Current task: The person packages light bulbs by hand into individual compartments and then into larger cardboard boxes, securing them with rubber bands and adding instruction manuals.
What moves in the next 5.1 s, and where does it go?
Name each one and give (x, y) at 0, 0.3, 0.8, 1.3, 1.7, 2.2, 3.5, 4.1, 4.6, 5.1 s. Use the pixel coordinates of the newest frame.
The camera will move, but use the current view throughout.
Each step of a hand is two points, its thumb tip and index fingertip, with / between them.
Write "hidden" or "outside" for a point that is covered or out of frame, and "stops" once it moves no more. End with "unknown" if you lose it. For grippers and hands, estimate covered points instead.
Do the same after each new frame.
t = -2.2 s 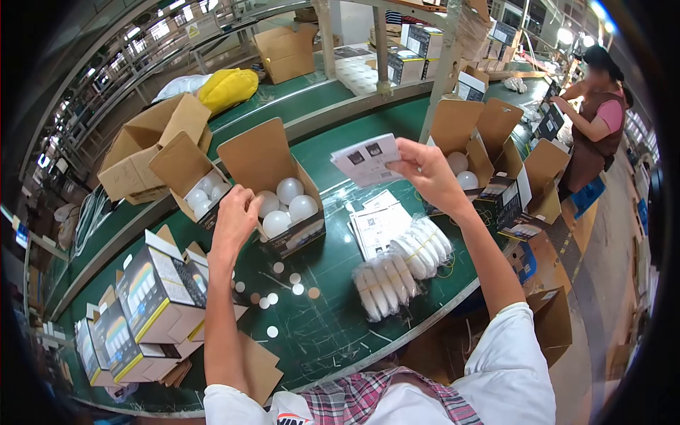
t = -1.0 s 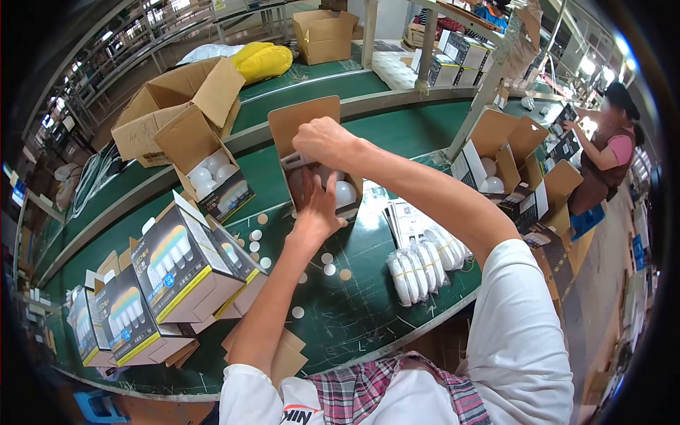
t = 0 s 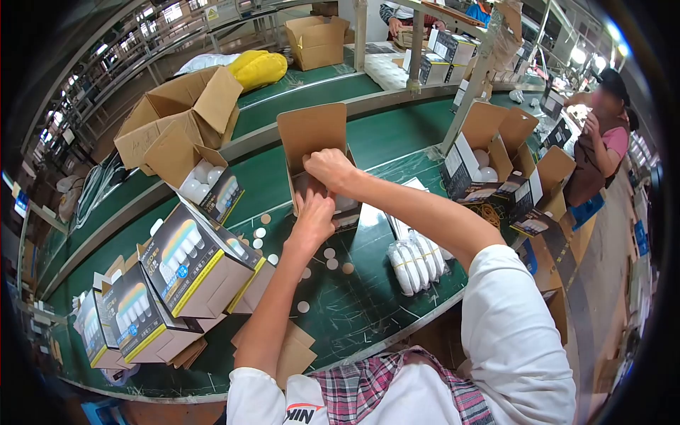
open carton of light bulbs: (322, 175) (324, 179) (326, 178) (329, 180) (325, 180) (327, 188) (304, 141) (201, 180) stops
open carton of light bulbs: hidden hidden hidden hidden (444, 100) (444, 100) (444, 100) (429, 97) (414, 115) (388, 126)
left hand: (332, 228)/(334, 186) (331, 224)/(335, 180) (332, 222)/(333, 184) (333, 224)/(334, 188) (330, 225)/(336, 185) (341, 230)/(340, 208) (293, 317)/(285, 301) (328, 306)/(327, 283) (399, 224)/(388, 216) (390, 206)/(381, 211)
right hand: (321, 172)/(318, 170) (328, 172)/(322, 163) (323, 171)/(321, 164) (328, 170)/(327, 168) (329, 170)/(326, 166) (333, 219)/(341, 200) (295, 159)/(295, 129) (406, 115)/(412, 97) (396, 106)/(398, 101) (404, 126)/(404, 122)

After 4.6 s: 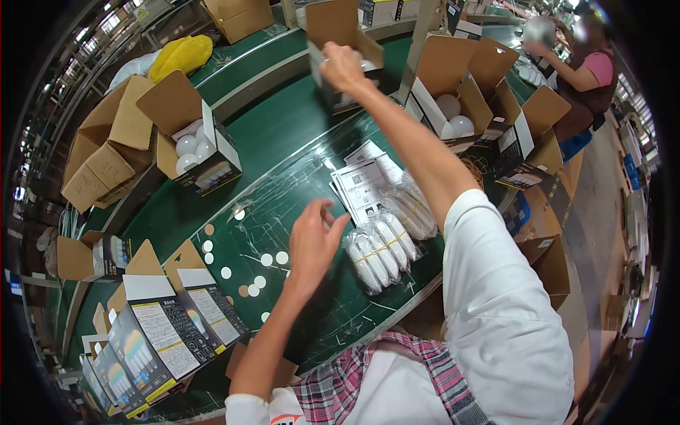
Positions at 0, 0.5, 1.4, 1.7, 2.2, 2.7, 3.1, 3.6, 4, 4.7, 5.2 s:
open carton of light bulbs: (345, 68) (297, 99) (262, 107) (262, 107) (250, 115) (231, 129) (215, 138) (197, 149) (192, 154) (162, 202) (162, 202)
empty bulb carton with holed insert: (157, 340) (157, 340) (157, 340) (157, 340) (157, 340) (157, 340) (157, 340) (157, 340) (157, 340) (143, 352) (261, 210)
white instruction leaflet: (361, 189) (365, 189) (339, 163) (334, 117) (220, 84) (210, 115) (203, 124) hidden hidden hidden hidden
left hand: (344, 219)/(330, 210) (337, 189)/(329, 193) (318, 168)/(322, 172) (297, 134)/(297, 129) (286, 140)/(257, 102) (267, 150)/(245, 112) (257, 160)/(231, 120) (245, 167)/(223, 145) (251, 162)/(226, 136) (318, 233)/(306, 203) (237, 302)/(179, 283)
right hand: (324, 61)/(328, 53) (328, 88)/(330, 83) (355, 161)/(350, 155) (354, 116)/(343, 113) (237, 61)/(223, 66) (225, 101)/(220, 102) (221, 109)/(219, 107) (206, 129)/(206, 128) (209, 127)/(207, 128) (129, 340)/(129, 319) (323, 232)/(309, 230)

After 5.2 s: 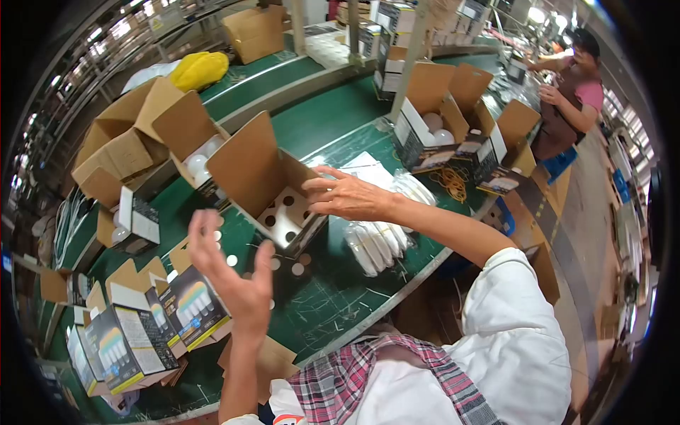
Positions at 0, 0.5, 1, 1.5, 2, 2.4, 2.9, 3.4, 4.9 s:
empty bulb carton with holed insert: (274, 197) (282, 200) (277, 202) (277, 202) (277, 202) (277, 202) (277, 202) (277, 202) (289, 195)
white remote in plastic bag: hidden hidden (421, 191) (441, 197) (464, 208) (467, 227) (472, 179) (433, 197) hidden
rubber-banded bundle of bagged remotes: (412, 191) (407, 202) (412, 203) (431, 212) (426, 210) (423, 218) (418, 202) hidden hidden
left hand: (262, 243)/(217, 213) (255, 209)/(239, 194) (390, 226)/(370, 169) (431, 225)/(433, 178) (430, 221)/(431, 183) (427, 225)/(435, 189) (418, 208)/(441, 177) (425, 187)/(416, 177) (267, 204)/(227, 187)
right hand: (329, 212)/(318, 209) (420, 194)/(419, 187) (424, 200)/(421, 196) (446, 200)/(441, 197) (469, 200)/(457, 208) (470, 219)/(459, 230) (485, 177)/(465, 171) (458, 195)/(454, 166) (279, 213)/(277, 205)

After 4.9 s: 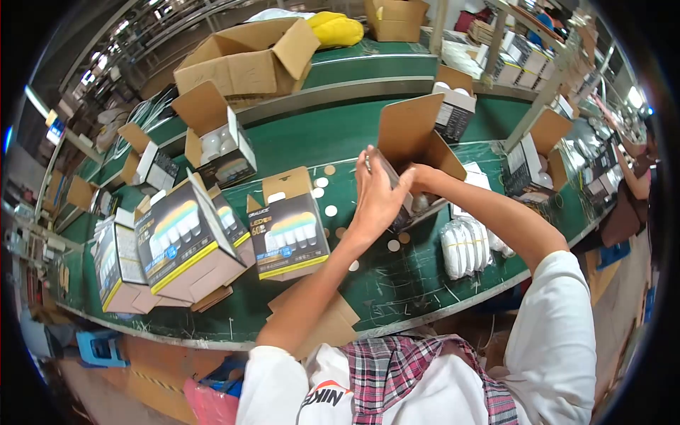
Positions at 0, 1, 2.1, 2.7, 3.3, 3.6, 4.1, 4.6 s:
open carton of light bulbs: (452, 106) (452, 106) (452, 106) (452, 106) (452, 106) (452, 106) (452, 106) (349, 110)
empty bulb carton with holed insert: (414, 175) (410, 185) (426, 174) (423, 180) (413, 173) (445, 181) (483, 121) (556, 168)
left hand: (409, 174)/(372, 143) (240, 229)/(243, 212) (412, 195)/(405, 196) (402, 194)/(395, 199) (550, 120)/(554, 117) (560, 138)/(542, 110) outside (333, 76)/(317, 74)
right hand: (393, 189)/(391, 181) (407, 205)/(403, 201) (434, 192)/(432, 191) (420, 206)/(421, 205) (413, 203)/(410, 196) (430, 212)/(439, 206) (505, 197)/(496, 183) (585, 221)/(584, 216)

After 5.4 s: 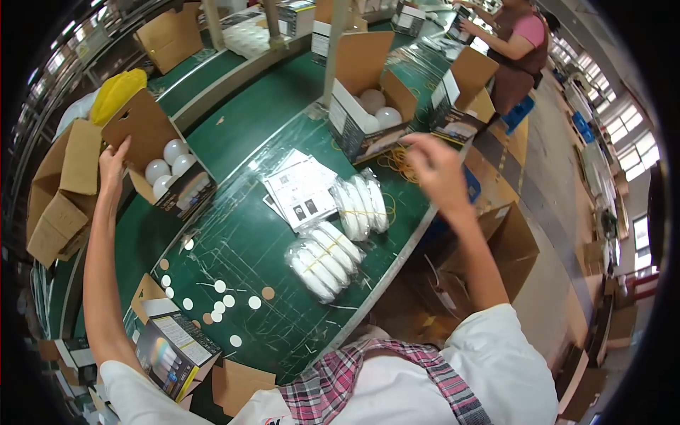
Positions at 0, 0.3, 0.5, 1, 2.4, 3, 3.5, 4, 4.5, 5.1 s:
open carton of light bulbs: (165, 170) (165, 179) (165, 179) (145, 190) (140, 214) (141, 229) (128, 244) (115, 255) (95, 285) (95, 285)
open carton of light bulbs: hidden hidden hidden (302, 58) (302, 58) (302, 58) (302, 58) (302, 58) (302, 58) (209, 125)
white instruction leaflet: (303, 191) (303, 191) (303, 191) (297, 195) (88, 207) (84, 227) hidden hidden hidden hidden
white instruction leaflet: hidden hidden hidden hidden hidden hidden hidden (296, 189) (300, 153) (274, 112)
left hand: (127, 139)/(128, 140) (91, 145)/(73, 144) (143, 154)/(147, 127) (150, 227)/(153, 208) (131, 245)/(117, 210) (131, 263)/(117, 234) (131, 270)/(119, 241) (108, 238)/(93, 194) (238, 136)/(241, 106) (184, 139)/(182, 133)
right hand: (415, 154)/(409, 142) (372, 185)/(376, 174) (367, 185)/(374, 166) (297, 189)/(313, 174) (105, 197)/(103, 194) (100, 220)/(97, 218) (81, 238)/(78, 233) (304, 188)/(328, 165) (311, 144)/(324, 150) (284, 116)/(279, 116)

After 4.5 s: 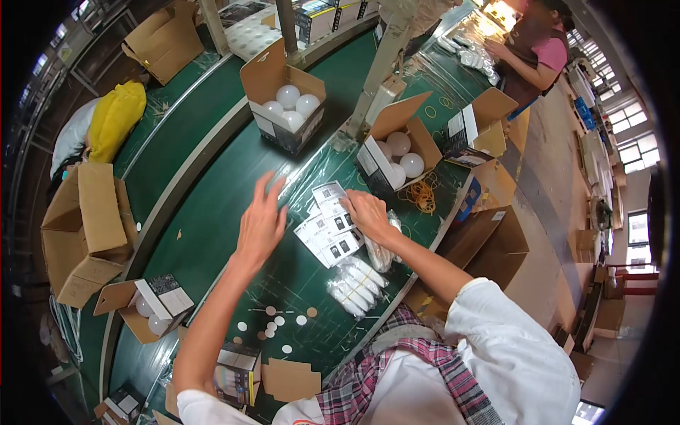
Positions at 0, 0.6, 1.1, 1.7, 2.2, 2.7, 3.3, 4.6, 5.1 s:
open carton of light bulbs: (287, 106) (232, 165) (207, 197) (184, 219) (166, 241) (150, 264) (146, 294) stops
open carton of light bulbs: (397, 156) (397, 156) (397, 156) (397, 156) (397, 156) (397, 156) (397, 156) (250, 168) (204, 199)
white instruction leaflet: (334, 208) (317, 191) (183, 185) (171, 211) hidden hidden hidden hidden hidden
white instruction leaflet: hidden hidden (328, 237) (328, 237) (328, 237) (328, 237) (327, 235) (330, 235) (173, 181)
left hand: (284, 211)/(282, 182) (222, 203)/(219, 198) (251, 217)/(219, 177) (241, 227)/(208, 197) (232, 240)/(201, 212) (225, 253)/(194, 222) (266, 263)/(259, 249) (214, 174)/(219, 165) (229, 217)/(194, 189)
right hand: (343, 199)/(353, 201) (327, 196)/(319, 187) (199, 169)/(193, 167) (189, 199)/(188, 195) (188, 213)/(186, 209) (184, 230)/(182, 228) (334, 224)/(347, 214) (342, 230)/(334, 229) (192, 170)/(179, 167)

